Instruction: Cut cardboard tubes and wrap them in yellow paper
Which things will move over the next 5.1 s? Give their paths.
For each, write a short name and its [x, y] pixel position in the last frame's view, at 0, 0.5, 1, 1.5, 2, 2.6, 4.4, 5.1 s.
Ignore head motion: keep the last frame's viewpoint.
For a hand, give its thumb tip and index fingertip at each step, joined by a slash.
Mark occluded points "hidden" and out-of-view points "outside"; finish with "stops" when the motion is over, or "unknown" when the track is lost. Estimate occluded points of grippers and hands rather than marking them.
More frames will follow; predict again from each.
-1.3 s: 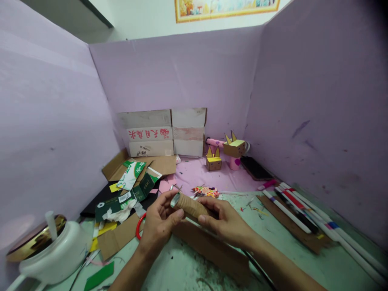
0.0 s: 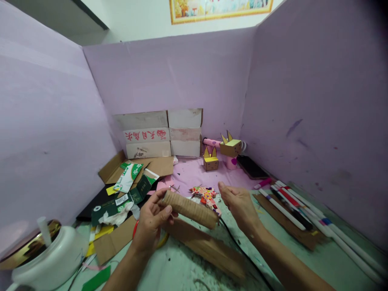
short brown cardboard tube: [190, 209] [192, 212] [212, 215] [248, 189] [235, 182] [213, 228] [220, 228] [207, 230]
long brown cardboard tube: [206, 248] [206, 248] [185, 236] [194, 211] [189, 173] [186, 178] stops
scissors with red and yellow handles: [142, 229] [142, 229] [142, 229] [142, 229] [142, 229] [142, 229] [181, 212] [180, 219]
left hand: [174, 207]/[168, 191] [180, 217]/[173, 197] [163, 214]/[165, 204] [168, 220]/[181, 201] [186, 177]/[184, 169] [200, 227]/[203, 211] [188, 216]/[181, 206] [191, 221]/[180, 206]
right hand: [217, 182]/[231, 204] [202, 207]/[197, 184] [207, 197]/[197, 194] [249, 170]/[237, 173] [245, 169]/[234, 174] [225, 209]/[213, 188] [218, 233]/[202, 203] [204, 248]/[197, 227]

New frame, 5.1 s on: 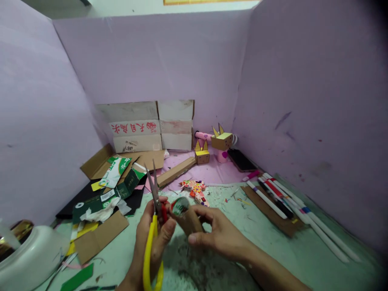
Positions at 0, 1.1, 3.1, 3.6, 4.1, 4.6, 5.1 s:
short brown cardboard tube: [191, 224] [232, 154] [224, 187] [209, 194] [207, 198] [214, 206] [215, 208]
scissors with red and yellow handles: [155, 217] [153, 213] [174, 220] [176, 225] [178, 229] [180, 234] [179, 234]
left hand: [173, 216]/[165, 201] [164, 204]/[157, 197] [174, 220]/[179, 220] unknown
right hand: [187, 242]/[181, 221] [228, 157]/[232, 151] [218, 181]/[217, 182] [208, 202]/[200, 191] [207, 205]/[201, 199] [206, 207]/[207, 208] [212, 214]/[209, 211]

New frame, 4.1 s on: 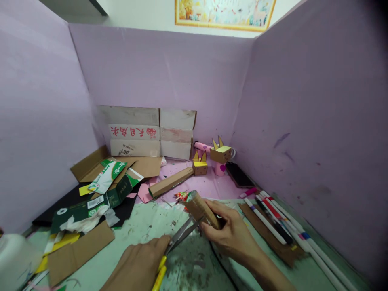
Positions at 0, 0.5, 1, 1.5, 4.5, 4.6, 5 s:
short brown cardboard tube: [204, 215] [212, 225] [213, 229] [213, 229] [203, 244] [205, 243] [207, 247]
scissors with red and yellow handles: [169, 248] [170, 255] [170, 255] [171, 255] hidden hidden [175, 262]
left hand: [161, 260]/[174, 255] [163, 270]/[171, 265] unknown
right hand: [204, 224]/[197, 215] [203, 227]/[203, 227] [209, 236]/[206, 231] [211, 235]/[204, 229] [198, 266]/[196, 263] [199, 261]/[199, 261] [204, 263]/[204, 264]

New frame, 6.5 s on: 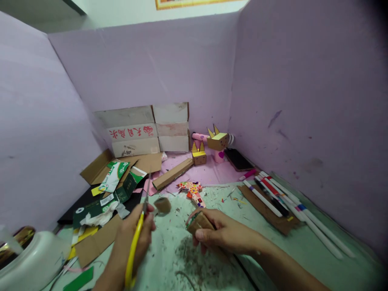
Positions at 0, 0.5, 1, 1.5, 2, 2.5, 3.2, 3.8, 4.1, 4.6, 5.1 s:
short brown cardboard tube: [203, 228] [188, 224] [188, 223] [187, 224] [183, 215] [187, 222] [194, 230] [192, 236] [195, 223] [194, 216] [201, 209]
scissors with red and yellow handles: [142, 216] [129, 216] [122, 222] stops
left hand: [152, 215]/[153, 215] [127, 221]/[129, 212] [188, 242]/[192, 239] [185, 232]/[183, 247] [187, 231]/[187, 204] [186, 233]/[190, 218] [200, 245]/[198, 240] [196, 249]/[194, 240] [201, 237]/[201, 223] [197, 234]/[198, 226] [174, 174]/[171, 170]
right hand: [195, 239]/[194, 234] [192, 239]/[182, 207] [188, 241]/[183, 210] [183, 240]/[178, 221] [189, 227]/[191, 193] [192, 232]/[190, 231] [198, 238]/[204, 253] [197, 260]/[183, 204] [191, 227]/[183, 212] [185, 227]/[184, 206] unknown

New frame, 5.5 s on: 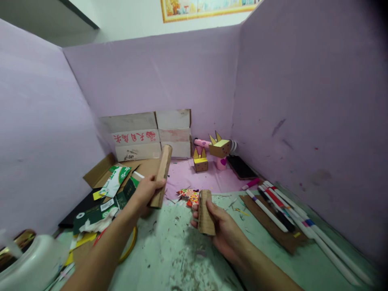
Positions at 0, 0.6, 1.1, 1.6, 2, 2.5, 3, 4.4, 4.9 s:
short brown cardboard tube: [206, 213] [189, 232] [186, 230] [225, 208] [203, 228] [193, 237] [190, 236] [194, 230] [203, 220]
long brown cardboard tube: [161, 176] [176, 214] [173, 210] [175, 204] [172, 210] [178, 220] [171, 214] [167, 204] [184, 196]
left hand: [168, 182]/[166, 182] [179, 210]/[179, 208] [179, 211]/[176, 205] [167, 233]/[172, 203] [174, 214]/[177, 210] [182, 215]/[181, 211] [165, 215]/[170, 201] [167, 221]/[172, 202] unknown
right hand: [205, 198]/[199, 202] [186, 220]/[177, 219] [183, 223]/[178, 214] [219, 197]/[215, 187] [196, 216]/[195, 212] [182, 220]/[180, 214] [175, 234]/[176, 213] [182, 245]/[182, 224] [186, 234]/[193, 216]

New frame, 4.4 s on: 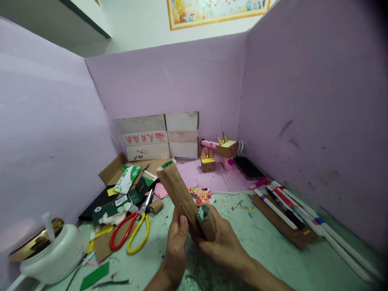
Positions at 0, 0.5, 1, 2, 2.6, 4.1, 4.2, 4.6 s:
short brown cardboard tube: [207, 222] [215, 214] [217, 213] [216, 213] [206, 226] [203, 220] stops
long brown cardboard tube: [181, 198] [196, 191] [197, 189] [189, 191] [177, 198] [189, 192] [188, 192] [179, 185]
scissors with red and yellow handles: [137, 221] [137, 221] [137, 221] [155, 208] [171, 226] [150, 229] stops
right hand: [196, 236]/[195, 217] [199, 227]/[204, 211] [202, 223]/[207, 209] [208, 225]/[207, 211] [199, 234]/[193, 215] [192, 231]/[199, 201] unknown

